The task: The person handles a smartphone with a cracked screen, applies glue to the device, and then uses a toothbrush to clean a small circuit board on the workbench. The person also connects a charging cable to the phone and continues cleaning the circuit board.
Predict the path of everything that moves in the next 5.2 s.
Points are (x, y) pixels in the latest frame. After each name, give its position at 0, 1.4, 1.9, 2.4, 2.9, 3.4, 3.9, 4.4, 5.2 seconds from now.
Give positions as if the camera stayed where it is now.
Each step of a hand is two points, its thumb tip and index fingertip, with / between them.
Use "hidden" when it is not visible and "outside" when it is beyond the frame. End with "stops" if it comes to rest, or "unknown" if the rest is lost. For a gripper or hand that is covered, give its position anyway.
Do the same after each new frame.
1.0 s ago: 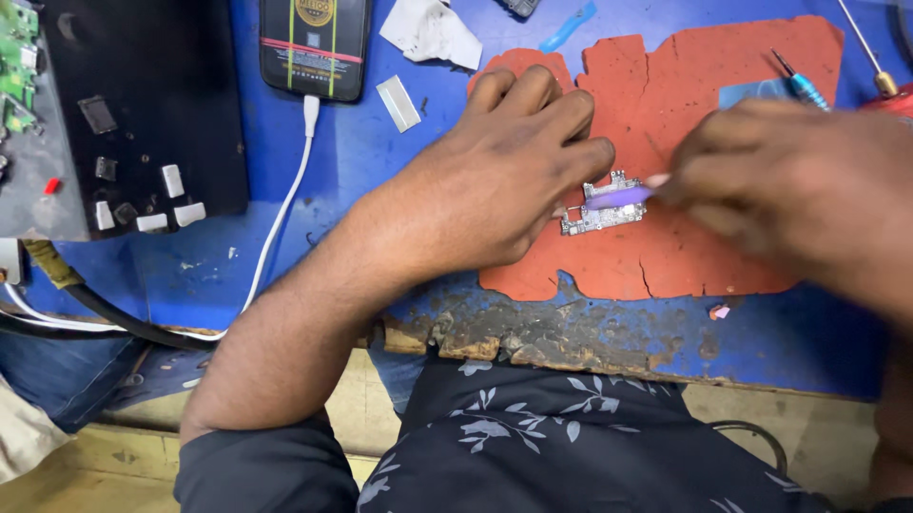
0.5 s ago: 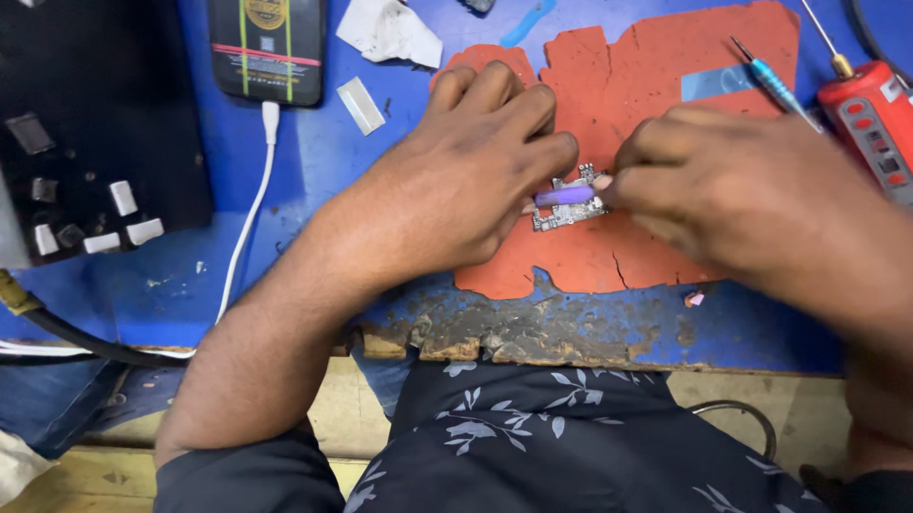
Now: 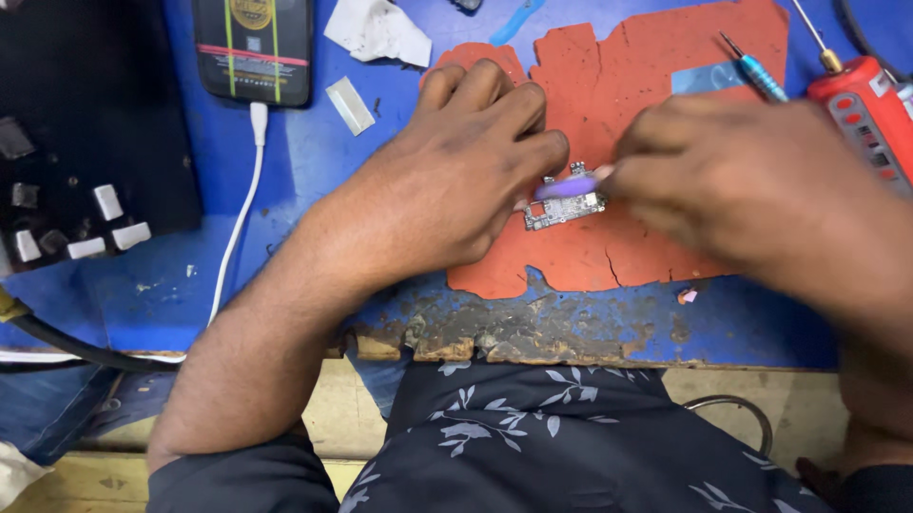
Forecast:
purple toothbrush: (585, 184) (627, 182) (621, 174) (575, 180) (586, 177) (565, 194) (599, 179) (591, 181) (593, 188)
right hand: (660, 199)/(634, 179) (662, 206)/(634, 185) (656, 197)/(629, 177) (641, 201)/(635, 189) (643, 200)/(639, 184) (628, 209)/(616, 192) (647, 205)/(625, 190) (633, 211)/(614, 189) (659, 207)/(639, 188)

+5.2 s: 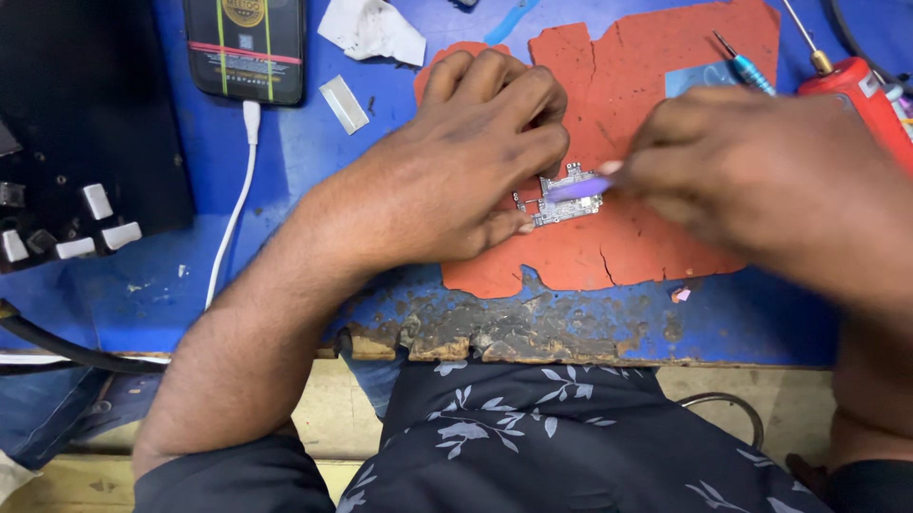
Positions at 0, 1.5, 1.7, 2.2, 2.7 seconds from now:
purple toothbrush: (595, 185) (609, 179) (580, 188) (594, 186) (614, 184)
left hand: (514, 225)/(538, 167) (507, 198)/(545, 169) stops

